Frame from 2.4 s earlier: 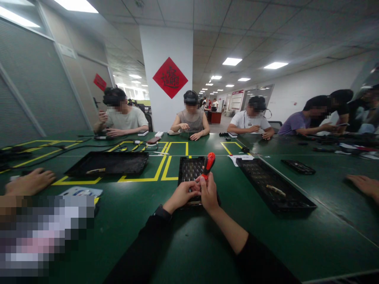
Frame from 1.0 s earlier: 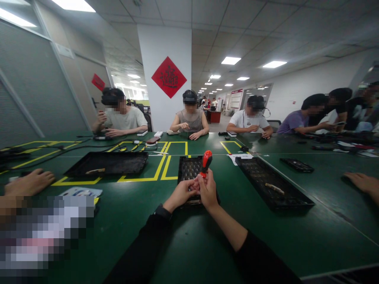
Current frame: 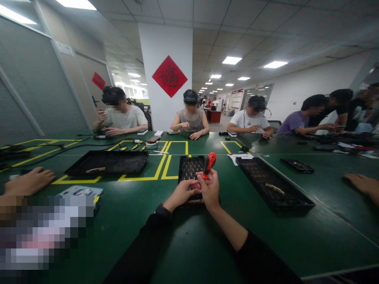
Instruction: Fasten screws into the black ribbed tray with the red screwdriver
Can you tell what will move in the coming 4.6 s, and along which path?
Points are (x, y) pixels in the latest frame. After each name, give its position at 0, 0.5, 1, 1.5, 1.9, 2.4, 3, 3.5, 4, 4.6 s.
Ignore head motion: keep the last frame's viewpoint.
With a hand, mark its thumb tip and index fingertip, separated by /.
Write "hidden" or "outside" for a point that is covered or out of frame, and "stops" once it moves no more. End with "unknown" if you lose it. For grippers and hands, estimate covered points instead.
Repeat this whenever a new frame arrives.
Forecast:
left hand: (202, 192)/(203, 188) (199, 191)/(199, 193) (200, 192)/(200, 193) (201, 191)/(198, 191) (200, 191)/(198, 192) (200, 189)/(198, 185) (182, 177)/(180, 172) (179, 180)/(181, 170) stops
right hand: (201, 176)/(205, 170) (200, 176)/(199, 175) (202, 175)/(201, 172) (201, 176)/(202, 168) (202, 175)/(199, 172) (204, 174)/(199, 175) (201, 174)/(203, 170) (203, 174)/(200, 171) (203, 174)/(202, 170) (205, 175)/(198, 172)

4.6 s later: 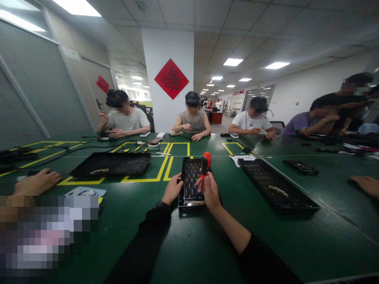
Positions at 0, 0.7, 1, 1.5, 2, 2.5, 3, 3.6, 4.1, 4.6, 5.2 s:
right hand: (207, 177)/(201, 174) (206, 177)/(203, 174) (209, 174)/(206, 171) (205, 168)/(205, 163) unknown

